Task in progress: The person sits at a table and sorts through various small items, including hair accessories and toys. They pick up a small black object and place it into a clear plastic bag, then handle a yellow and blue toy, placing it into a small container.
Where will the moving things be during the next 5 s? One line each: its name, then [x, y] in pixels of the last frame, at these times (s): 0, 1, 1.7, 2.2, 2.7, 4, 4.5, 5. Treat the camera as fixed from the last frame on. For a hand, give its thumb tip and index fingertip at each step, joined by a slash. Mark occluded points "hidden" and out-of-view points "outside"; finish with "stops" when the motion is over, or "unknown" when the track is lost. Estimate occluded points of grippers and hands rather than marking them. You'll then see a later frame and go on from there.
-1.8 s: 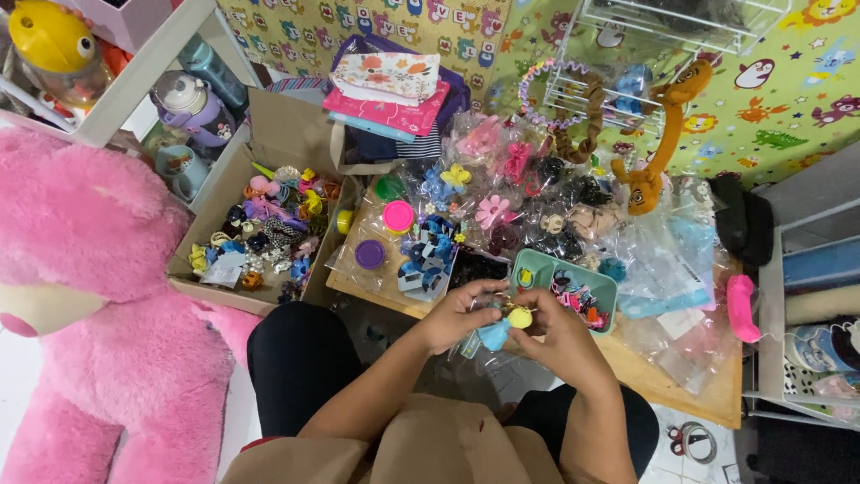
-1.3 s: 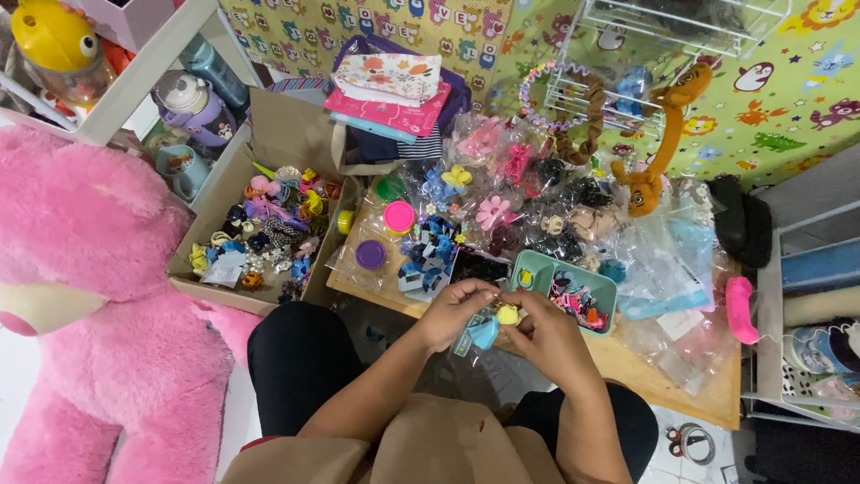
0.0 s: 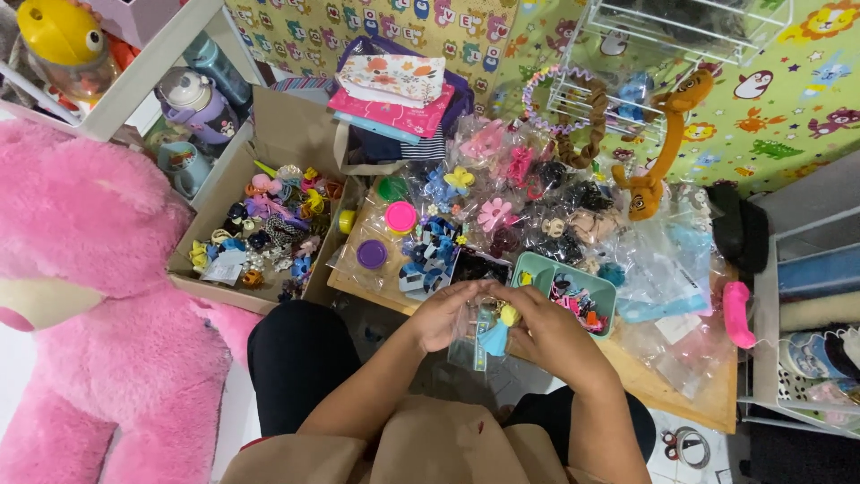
yellow and blue doll keychain: [499, 331] [500, 328] [494, 322] [496, 318] [498, 320] [508, 307] [496, 310] [499, 318]
small clear plastic bag: [481, 340] [489, 342] [487, 337] [493, 330] [496, 326] [496, 319] [490, 319] [492, 326]
left hand: [477, 283]/[494, 283] [493, 306]/[502, 290] [489, 300]/[491, 283] [491, 296]/[493, 279] [481, 287]/[494, 285] [418, 290]/[487, 282] [475, 305]/[487, 282] [480, 308]/[501, 282]
right hand: [515, 333]/[490, 291] [523, 327]/[515, 312] [528, 299]/[539, 284] [523, 294]/[517, 298] [530, 292]/[524, 297] [524, 288]/[538, 274] [512, 299]/[536, 275] [513, 306]/[532, 293]

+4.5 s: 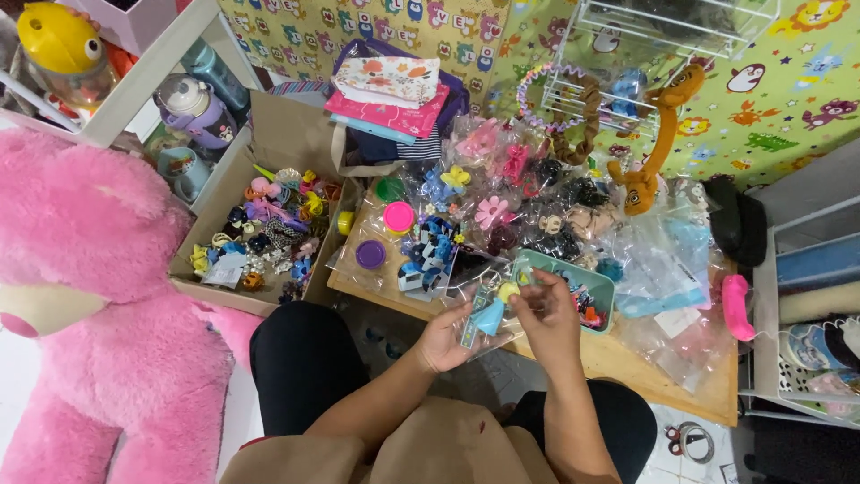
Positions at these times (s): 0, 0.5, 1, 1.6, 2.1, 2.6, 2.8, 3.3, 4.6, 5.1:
yellow and blue doll keychain: [494, 309] [497, 316] [496, 323] [494, 326] [498, 324] [495, 319] [495, 317] [495, 309] [507, 324] [512, 323]
small clear plastic bag: [489, 319] [491, 325] [490, 328] [490, 331] [491, 330] [489, 326] [490, 325] [489, 320] [504, 325] [510, 323]
left hand: [474, 304]/[486, 282] [478, 307]/[499, 281] [480, 313]/[500, 288] [477, 321]/[496, 289] [467, 321]/[499, 284] [469, 322]/[502, 276] [470, 319]/[500, 279] [472, 314]/[497, 275] [482, 288]/[495, 271] [486, 280]/[508, 280]
right hand: [510, 298]/[534, 274] [511, 305]/[530, 291] [521, 299]/[517, 296] [511, 303]/[517, 298] [514, 296]/[518, 291] [523, 310]/[523, 307] [525, 310]/[522, 308] [529, 300]/[532, 293] [537, 297]/[537, 307] [542, 296]/[544, 302]

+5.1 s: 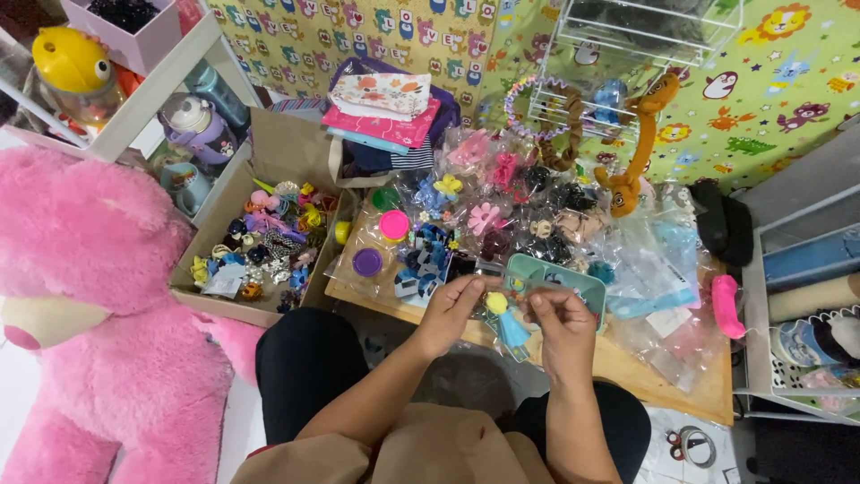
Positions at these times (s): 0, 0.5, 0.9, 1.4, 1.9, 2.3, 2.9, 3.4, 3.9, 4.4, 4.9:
yellow and blue doll keychain: [507, 320] [510, 302] [507, 297] [495, 303] [483, 310] [477, 307] [478, 317] [478, 327] [481, 329] [479, 313] [480, 313]
small clear plastic bag: [505, 320] [511, 302] [508, 297] [496, 303] [486, 306] [479, 305] [479, 317] [480, 327] [482, 327] [486, 311] [488, 311]
left hand: [480, 277]/[502, 278] [486, 262]/[505, 261] [479, 261]/[495, 255] [470, 269]/[487, 271] [456, 272]/[474, 274] [467, 276]/[482, 277] [482, 288]/[495, 285] [482, 298]/[494, 298] [485, 301]/[498, 299] [471, 283]/[487, 285] [466, 283]/[483, 285]
right hand: [535, 293]/[537, 300] [553, 278]/[552, 282] [544, 276]/[543, 280] [536, 284]/[536, 288] [531, 282]/[531, 285] [500, 286]/[501, 278] [489, 281]/[489, 283] [495, 286]/[498, 294] [507, 294]/[509, 297] [553, 289]/[551, 292] [599, 296]/[602, 300]

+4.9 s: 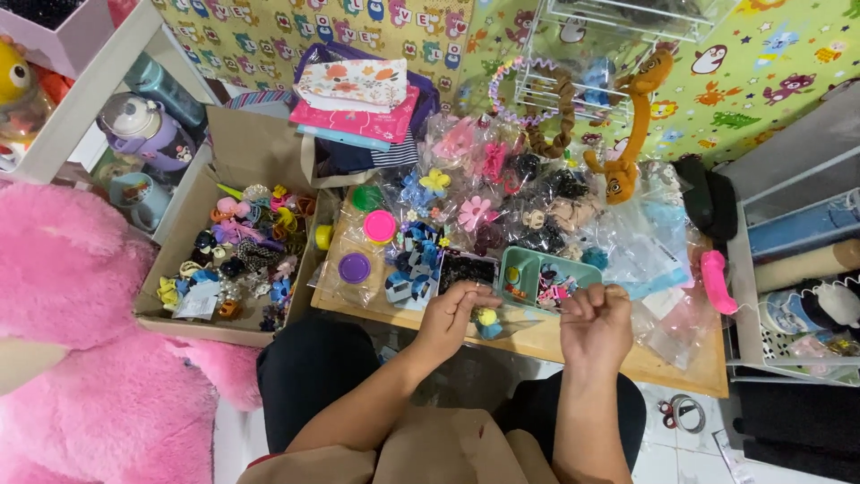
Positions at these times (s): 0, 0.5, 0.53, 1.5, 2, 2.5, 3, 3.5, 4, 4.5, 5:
left hand: [471, 292]/[489, 292] [462, 285]/[481, 282] [463, 284]/[481, 281] [452, 274]/[472, 269] [476, 292]/[476, 268] [470, 284]/[480, 277] [473, 285]/[481, 279] [472, 283]/[482, 278] [466, 280]/[481, 273] stops
right hand: [607, 292]/[611, 297] [675, 302]/[676, 311] [661, 299]/[663, 306] [512, 295]/[507, 291] [520, 288]/[513, 293] [528, 295]/[523, 281] [520, 292]/[520, 285] stops

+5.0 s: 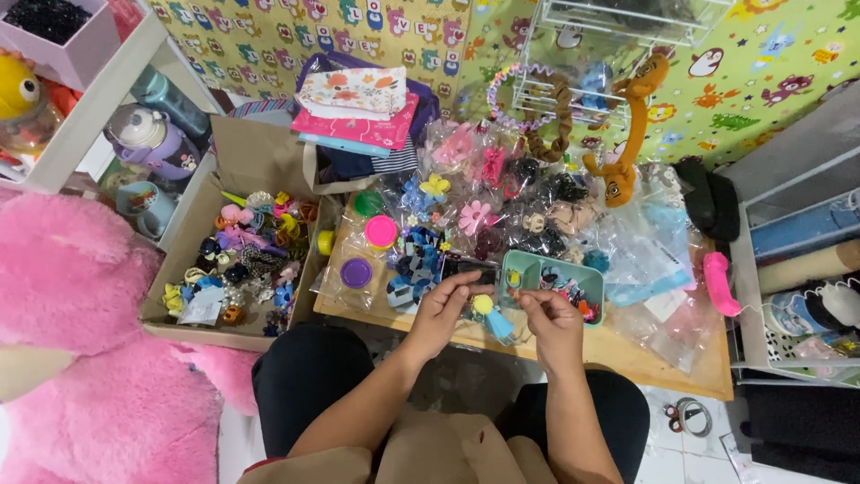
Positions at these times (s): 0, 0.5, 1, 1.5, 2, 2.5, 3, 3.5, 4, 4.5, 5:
small clear plastic bag: [494, 317] [493, 316] [492, 315] [492, 316] [490, 311] [495, 301] [499, 301] [500, 309] [504, 313] [507, 310] [510, 307]
left hand: [466, 288]/[481, 273] [458, 286]/[476, 271] [459, 286]/[478, 279] [459, 284]/[476, 278] [458, 281]/[473, 276] [459, 276]/[474, 271] [461, 276]/[470, 266] [463, 284]/[469, 285] [464, 290]/[472, 298] stops
right hand: [523, 294]/[522, 289] [520, 294]/[518, 288] [521, 291]/[523, 283] [523, 291]/[522, 282] [525, 288]/[525, 280] [534, 284]/[534, 277] [537, 287]/[540, 276] [541, 302]/[541, 295] [551, 307]/[545, 304] [555, 304]/[548, 304] [560, 302]/[554, 309]

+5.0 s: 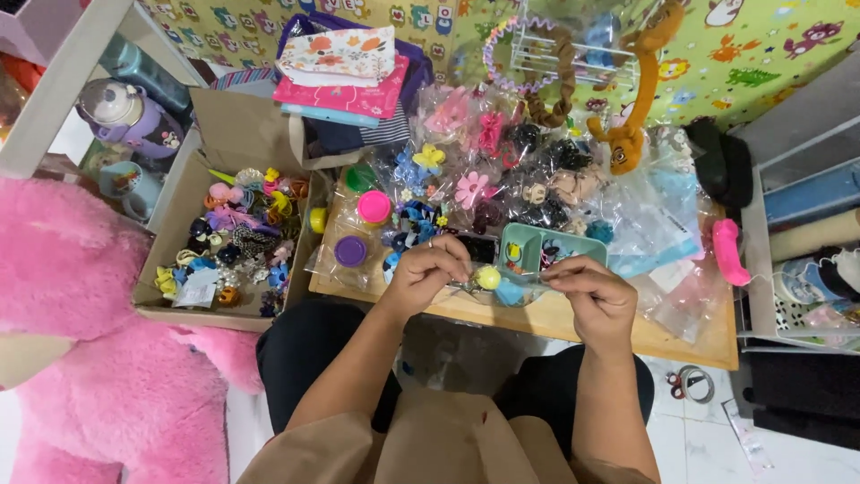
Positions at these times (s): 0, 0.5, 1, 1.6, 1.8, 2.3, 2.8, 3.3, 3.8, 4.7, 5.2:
yellow and blue doll keychain: [500, 285] [501, 284] [503, 277] [496, 267] [496, 265] [487, 283] [478, 284] [498, 272] [484, 260] [472, 269] [475, 259]
small clear plastic bag: [505, 285] [506, 284] [508, 277] [503, 268] [504, 266] [489, 285] [482, 286] [493, 275] [484, 264] [477, 273] [478, 261]
left hand: [459, 266]/[468, 281] [459, 262]/[470, 283] [479, 272]/[475, 269] [468, 256]/[470, 248] [472, 265]/[470, 260] [467, 252]/[465, 250] [461, 250]/[459, 246] [450, 245]/[445, 227] [493, 293]/[488, 261] [480, 287]/[466, 281] [483, 285]/[481, 263]
right hand: [558, 279]/[552, 286] [559, 274]/[549, 285] [551, 277]/[552, 275] [537, 264]/[551, 242] [537, 271]/[552, 249] [515, 269]/[511, 267] [480, 296]/[482, 287] [501, 290]/[504, 274] [487, 288]/[500, 264] [489, 287]/[494, 286] [481, 279]/[487, 275]

